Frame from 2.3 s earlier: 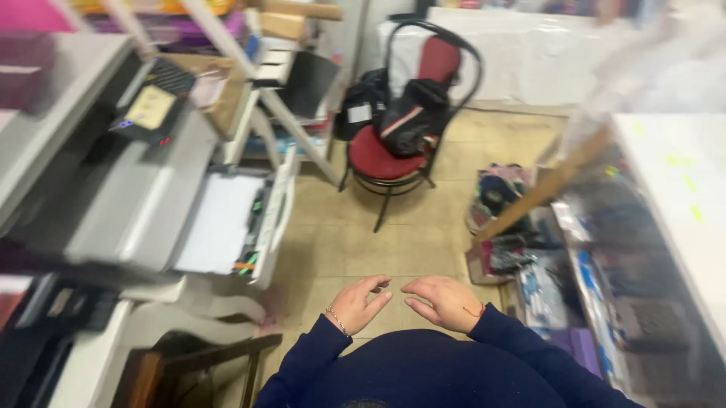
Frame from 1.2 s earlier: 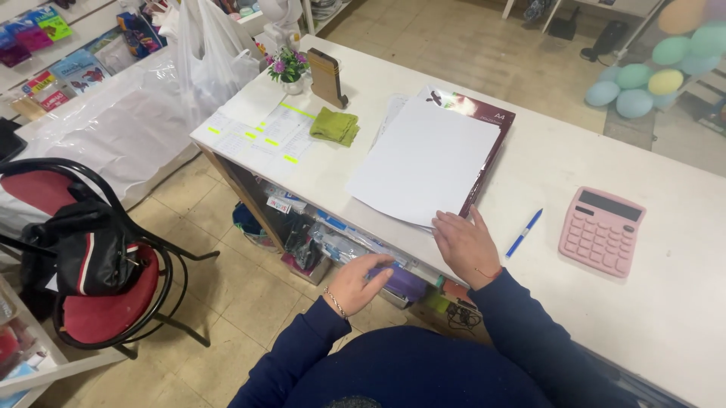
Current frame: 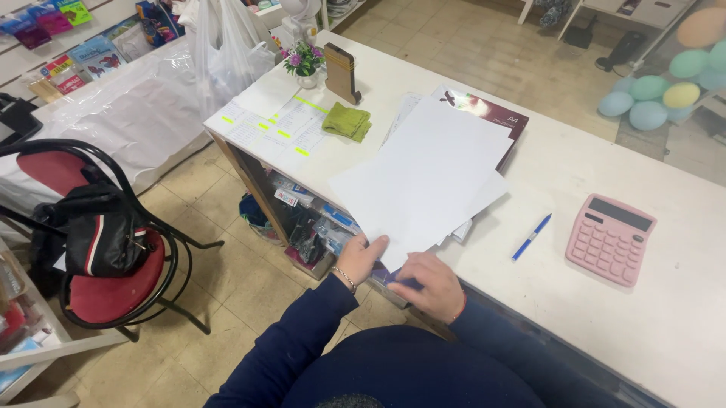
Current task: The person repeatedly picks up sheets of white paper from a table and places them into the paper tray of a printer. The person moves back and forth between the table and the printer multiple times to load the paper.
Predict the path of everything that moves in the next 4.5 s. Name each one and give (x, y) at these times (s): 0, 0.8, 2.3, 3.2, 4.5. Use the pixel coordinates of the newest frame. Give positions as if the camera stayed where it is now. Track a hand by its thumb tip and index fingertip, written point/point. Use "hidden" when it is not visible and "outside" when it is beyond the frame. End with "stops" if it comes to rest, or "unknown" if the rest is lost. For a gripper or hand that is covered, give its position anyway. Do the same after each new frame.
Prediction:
white paper sheet: (415, 190) (149, 350) outside outside outside
left hand: (385, 237)/(384, 244) outside outside outside outside
right hand: (392, 286)/(402, 278) (231, 335)/(230, 330) outside outside outside

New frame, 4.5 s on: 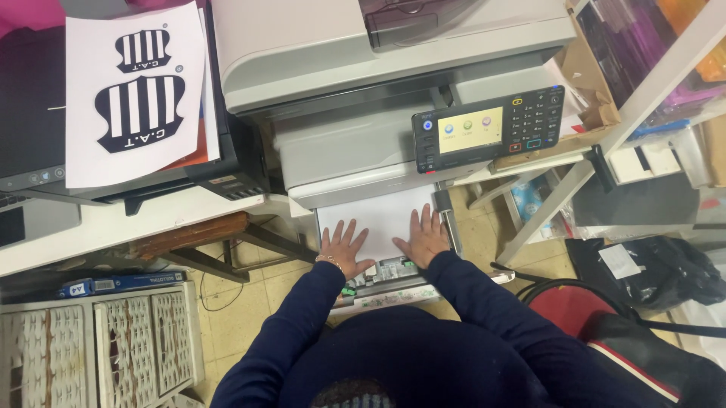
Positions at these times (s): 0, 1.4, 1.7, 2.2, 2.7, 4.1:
left hand: (374, 263)/(365, 229) (371, 284)/(376, 273) (406, 404)/(418, 397) outside outside outside
right hand: (394, 241)/(416, 209) (387, 328)/(400, 315) outside outside outside outside

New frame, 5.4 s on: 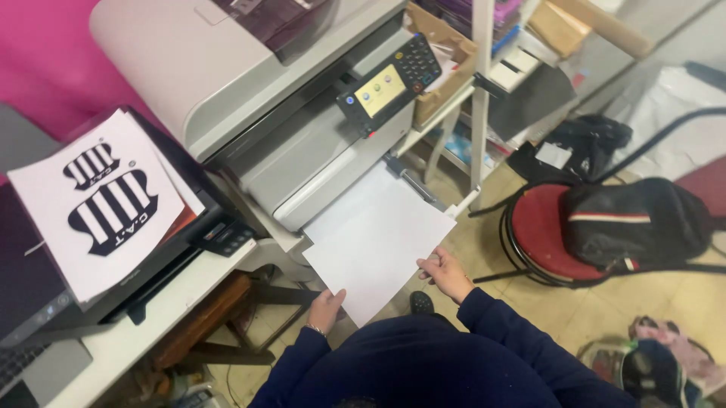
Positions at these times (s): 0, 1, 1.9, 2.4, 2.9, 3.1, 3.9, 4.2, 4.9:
white paper sheet: (378, 241) (365, 217) (359, 214) (383, 219) stops
left hand: (343, 290)/(345, 292) (360, 254)/(336, 237) (362, 263)/(342, 251) (448, 284)/(446, 263) outside outside outside outside outside/(520, 401)
right hand: (419, 261)/(423, 260) (392, 230)/(398, 206) (383, 226)/(395, 204) (454, 272)/(454, 260) outside outside outside outside outside

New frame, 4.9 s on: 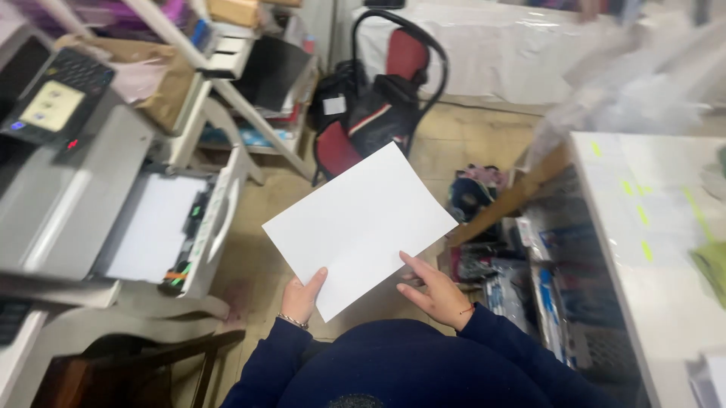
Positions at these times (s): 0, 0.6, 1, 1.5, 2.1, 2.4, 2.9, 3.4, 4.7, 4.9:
white paper sheet: (360, 230) (181, 234) (169, 218) (145, 208) (135, 206) (146, 208) (151, 209) (138, 204) (183, 219) (183, 219)
left hand: (323, 271)/(325, 268) (203, 296)/(207, 291) (197, 280)/(200, 278) (169, 269)/(161, 277) (196, 254)/(173, 256) (175, 247)/(147, 251) (177, 246)/(146, 248) (200, 254)/(193, 265) (441, 337)/(446, 324) (515, 381)/(524, 367)
right hand: (400, 290)/(401, 253) (240, 256)/(237, 231) (217, 225)/(215, 209) (196, 218)/(184, 198) (187, 204)/(179, 200) (193, 207)/(189, 188) (198, 209)/(196, 185) (190, 216)/(190, 198) (445, 353)/(453, 331) (520, 399)/(531, 375)

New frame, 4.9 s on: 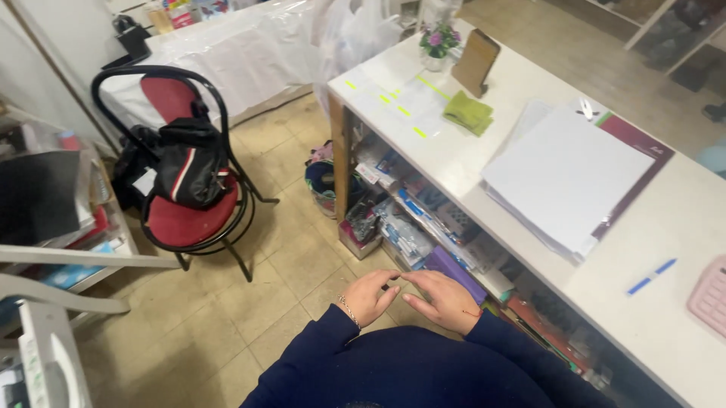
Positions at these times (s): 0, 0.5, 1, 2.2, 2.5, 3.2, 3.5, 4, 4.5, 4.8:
white paper sheet: (567, 178) (567, 178) (566, 168) (295, 222) (188, 287) (21, 400) (12, 405) outside outside (6, 407)
left hand: (397, 290)/(398, 274) (467, 245)/(471, 234) (489, 215)/(494, 212) (279, 288)/(285, 286) (196, 357)/(206, 350) outside outside outside outside outside
right hand: (407, 300)/(404, 276) (522, 241)/(532, 219) (555, 229)/(556, 227) (352, 263)/(341, 236) (244, 300)/(233, 274) (66, 376)/(54, 362) (48, 385)/(31, 372) (11, 377)/outside (22, 387)/outside (49, 372)/(39, 359)

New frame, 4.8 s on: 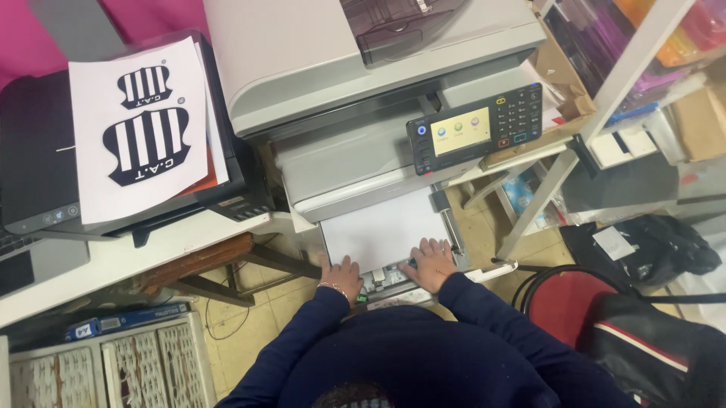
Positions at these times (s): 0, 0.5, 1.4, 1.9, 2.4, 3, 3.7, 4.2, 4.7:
white paper sheet: outside outside outside outside outside outside outside (414, 365) (399, 265)
left hand: (361, 281)/(354, 263) (376, 308)/(382, 291) outside outside outside outside outside (337, 374)/(342, 361) (345, 306)/(345, 295)
right hand: (401, 269)/(414, 250) (394, 323)/(405, 305) outside outside outside outside outside outside (421, 313)/(422, 315)

